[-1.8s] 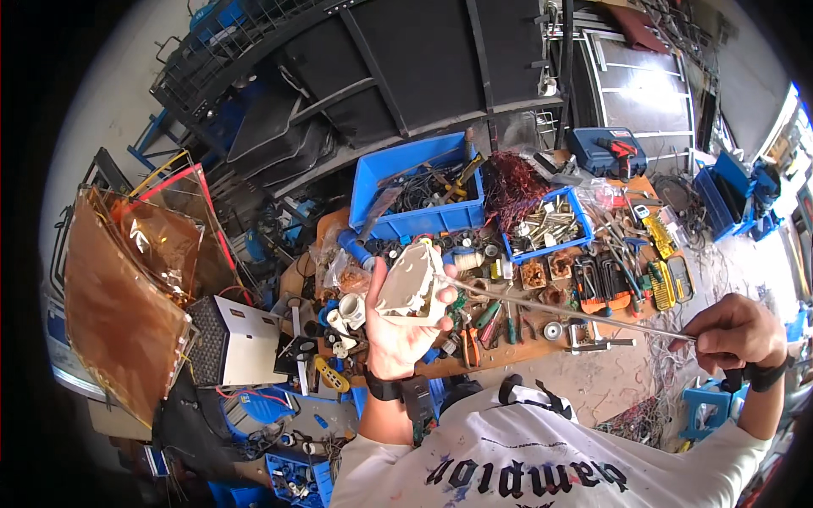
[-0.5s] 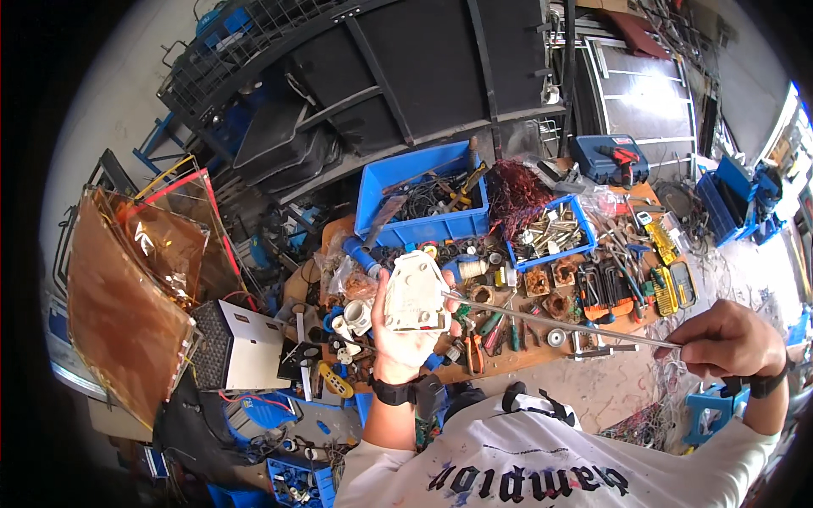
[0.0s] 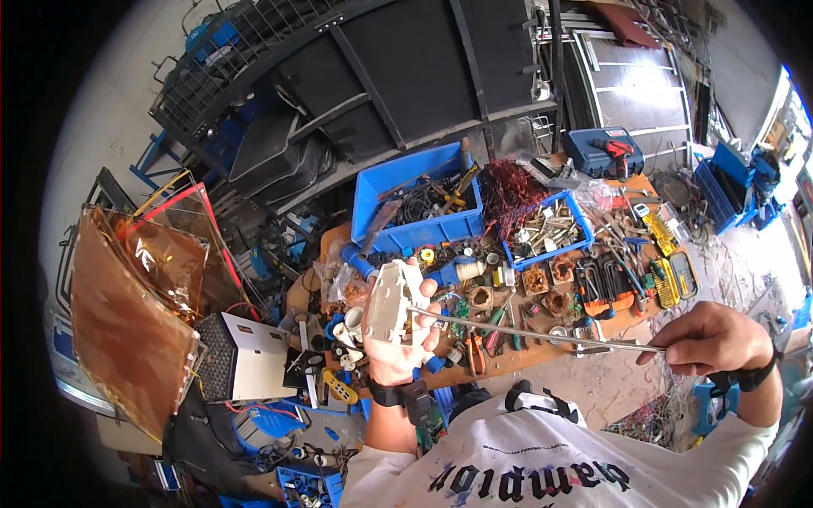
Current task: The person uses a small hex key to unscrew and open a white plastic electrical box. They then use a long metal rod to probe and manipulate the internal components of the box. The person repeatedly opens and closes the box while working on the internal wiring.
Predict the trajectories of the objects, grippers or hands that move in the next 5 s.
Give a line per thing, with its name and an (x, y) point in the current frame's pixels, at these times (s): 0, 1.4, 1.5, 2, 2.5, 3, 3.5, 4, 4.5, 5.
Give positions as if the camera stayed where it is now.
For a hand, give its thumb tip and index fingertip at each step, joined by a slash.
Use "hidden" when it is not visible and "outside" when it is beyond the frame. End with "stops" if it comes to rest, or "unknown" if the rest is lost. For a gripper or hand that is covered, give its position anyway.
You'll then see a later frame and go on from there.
white plastic electrical box: (395, 304) (374, 322) (375, 328) (393, 338) (393, 330) (418, 338) (423, 332) (427, 346) (425, 356) (409, 321)
long bent metal rod with red handle (screwdriver): (553, 337) (560, 334) (556, 340) (560, 344) (530, 330) (521, 319) (536, 327) (540, 343) (540, 358) (516, 336)
left hand: (369, 282)/(411, 261) (342, 298)/(387, 275) (341, 300)/(388, 278) (349, 312)/(397, 291) (362, 317)/(400, 294) (395, 324)/(421, 314) (390, 314)/(419, 301) (398, 320)/(434, 310) (397, 326)/(435, 316) (380, 312)/(409, 295)
right hand: (671, 361)/(649, 363) (695, 366)/(676, 360) (696, 368)/(678, 360) (695, 370)/(677, 350) (629, 344)/(615, 345) (587, 336)/(582, 318) (613, 342)/(604, 334) (616, 350)/(604, 359) (608, 359)/(599, 371) (587, 365)/(580, 362)

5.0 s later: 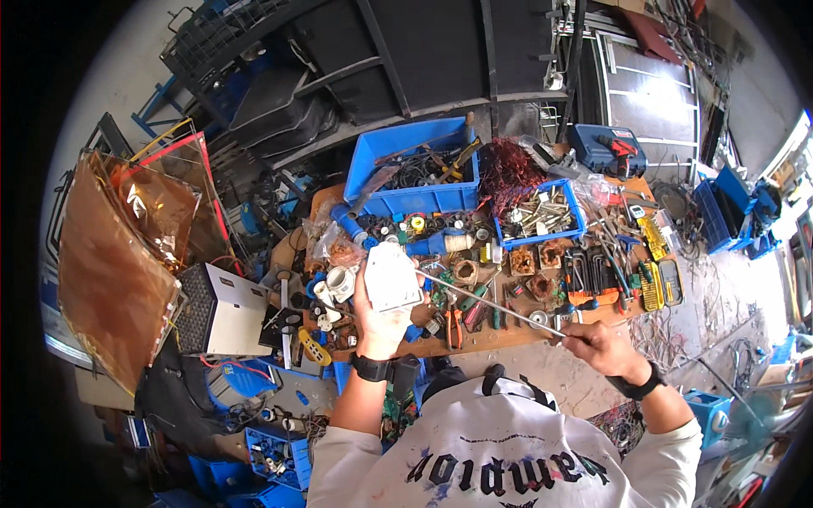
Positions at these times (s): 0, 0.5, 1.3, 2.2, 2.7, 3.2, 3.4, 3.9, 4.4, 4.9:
white plastic electrical box: (391, 277) (374, 264) (384, 262) (391, 252) (376, 254) (375, 240) (377, 238) (369, 223) (367, 219) (354, 216)
long bent metal rod with red handle (screwdriver): (498, 306) (512, 299) (519, 330) (523, 324) (473, 328) (470, 308) (474, 307) (462, 299) (460, 288) (449, 288)
left hand: (363, 264)/(394, 250) (350, 253)/(376, 243) (340, 256)/(374, 236) (343, 250)/(376, 230) (340, 253)/(366, 233) (342, 235)/(371, 218) (341, 232)/(375, 216) (333, 223)/(366, 205) (323, 222)/(359, 201) (314, 225)/(343, 201)
right hand: (567, 345)/(560, 341) (595, 362)/(591, 346) (638, 371)/(626, 354) (635, 370)/(623, 352) (561, 372)/(544, 371) (549, 375)/(545, 364) (555, 376)/(552, 360) (533, 381)/(520, 365) (533, 362)/(522, 346) (522, 351)/(496, 357)

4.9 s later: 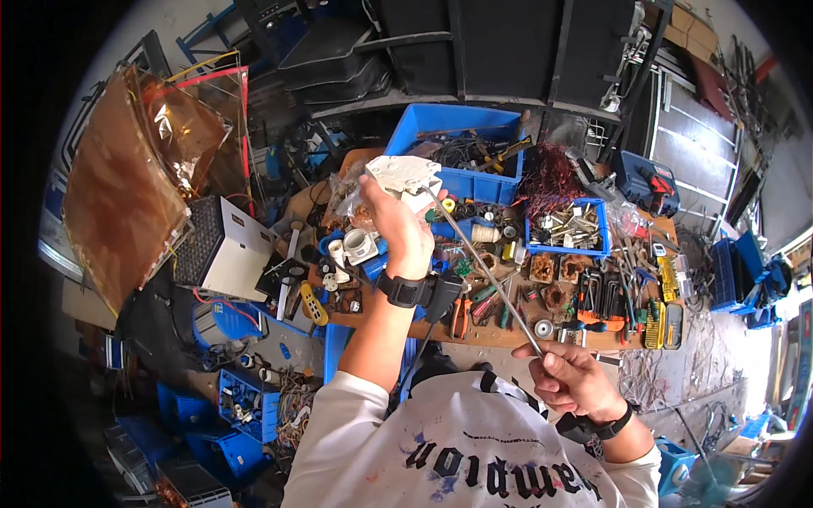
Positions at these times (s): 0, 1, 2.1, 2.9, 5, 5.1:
white plastic electrical box: (405, 179) (422, 186) (444, 219) (440, 231) (397, 280) (391, 279)
long bent metal rod with red handle (screwdriver): (489, 276) (486, 274) (528, 253) (528, 262) (442, 252) (435, 252)
left hand: (361, 177)/(396, 161) (375, 184)/(408, 168) (407, 196)/(441, 202) (448, 225)/(433, 215) (400, 280)/(392, 274) (395, 276)/(388, 271)
right hand: (548, 355)/(519, 355) (531, 342)/(515, 336) (587, 287)/(585, 276) (579, 298)/(593, 295) (501, 255)/(500, 244) (494, 256)/(494, 244)

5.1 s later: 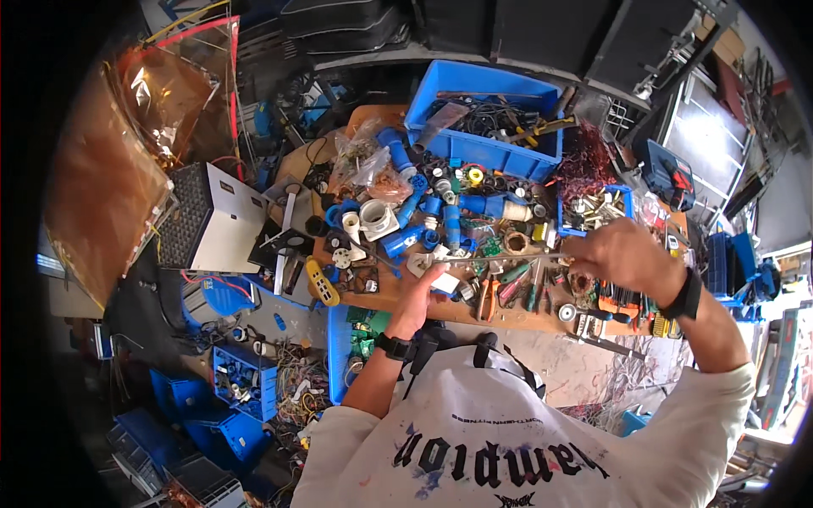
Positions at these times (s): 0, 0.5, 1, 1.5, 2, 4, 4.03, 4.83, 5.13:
white plastic electrical box: (433, 269) (388, 228) (377, 198) (370, 201) (365, 207) (328, 233) (330, 233) (335, 217) (336, 213)
long bent metal rod with red handle (screwdriver): (512, 257) (475, 235) (500, 223) (504, 213) (481, 206) (420, 260) (422, 261) (431, 205) (433, 192)
left hand: (442, 269)/(425, 258) (400, 223)/(378, 213) (412, 205)/(362, 180) (411, 212)/(346, 181) (395, 214)/(345, 193) (334, 267)/(321, 220) (335, 264)/(321, 217) (310, 224)/(344, 203) (308, 219)/(345, 200)
right hand: (581, 270)/(581, 256) (552, 258)/(543, 240) (561, 245)/(580, 243) (572, 228)/(591, 226) (554, 225)/(576, 219) (580, 324)/(562, 275) (577, 325)/(560, 276) (557, 220)/(537, 179) (549, 203)/(542, 155)

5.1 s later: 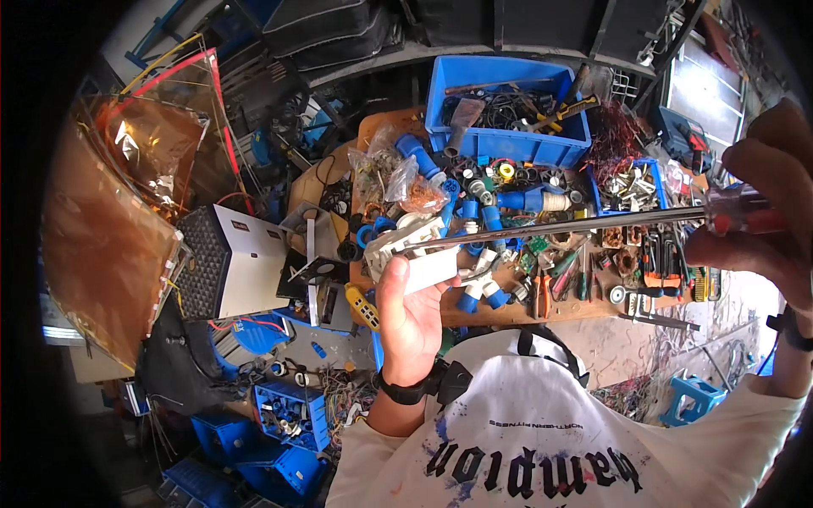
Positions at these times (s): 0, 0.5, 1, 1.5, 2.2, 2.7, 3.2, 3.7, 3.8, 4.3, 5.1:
white plastic electrical box: (412, 251) (388, 255) (411, 247) (384, 225) (400, 196) (429, 187) (318, 179) (491, 260) (506, 290) (503, 308) (621, 229)
long bent metal rod with red handle (screwdriver): (572, 226) (544, 270) (553, 285) (548, 308) (541, 284) (560, 262) (562, 280) (655, 159) (656, 134) (536, 98) (716, 128)
left hand: (382, 266)/(415, 232) (417, 270)/(353, 238) (349, 276)/(357, 209) (365, 277)/(307, 197) (352, 195)/(344, 154) (371, 166)/(392, 143) (265, 176)/(290, 151) (435, 242)/(497, 193) (452, 256)/(541, 229) (467, 231)/(554, 267) (613, 252)/(600, 191)
right hand: (691, 231)/(698, 191) (652, 306)/(666, 278) (620, 327)/(631, 310) (629, 368)/(616, 381) (603, 359)/(600, 354) (624, 342)/(638, 325) (651, 356)/(651, 372) (626, 331)/(647, 319) (606, 321)/(632, 300) (551, 318)/(581, 282) (637, 266)/(656, 237)

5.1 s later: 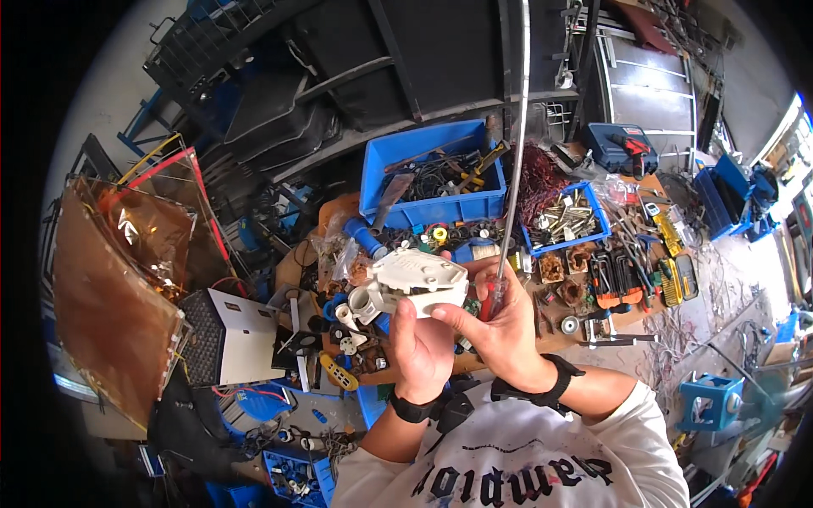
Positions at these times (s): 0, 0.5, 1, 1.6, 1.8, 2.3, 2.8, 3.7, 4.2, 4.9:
white plastic electrical box: (418, 282) (407, 260) (440, 251) (447, 255) (440, 262) (429, 266) (410, 265) (377, 279) (397, 299) (430, 335)
long bent metal rod with red handle (screwdriver): (521, 146) (523, 231) (586, 283) (586, 300) (573, 311) (557, 324) (541, 315) (536, 345) (546, 323) (554, 324)
left hand: (395, 303)/(414, 253) (365, 267)/(397, 235) (392, 256)/(427, 226) (395, 275)/(430, 224) (391, 291)/(414, 229) (386, 291)/(403, 234) (346, 289)/(385, 233) (323, 294)/(353, 239) (344, 303)/(376, 253) (344, 382)/(366, 296)
right hand: (437, 309)/(467, 279) (614, 354)/(624, 337) (668, 377)/(678, 360) (665, 368)/(679, 353) (650, 384)/(661, 367) (632, 396)/(627, 401) (612, 366)/(626, 355) (630, 388)/(628, 396) (638, 386)/(635, 387) (645, 384)/(642, 387)

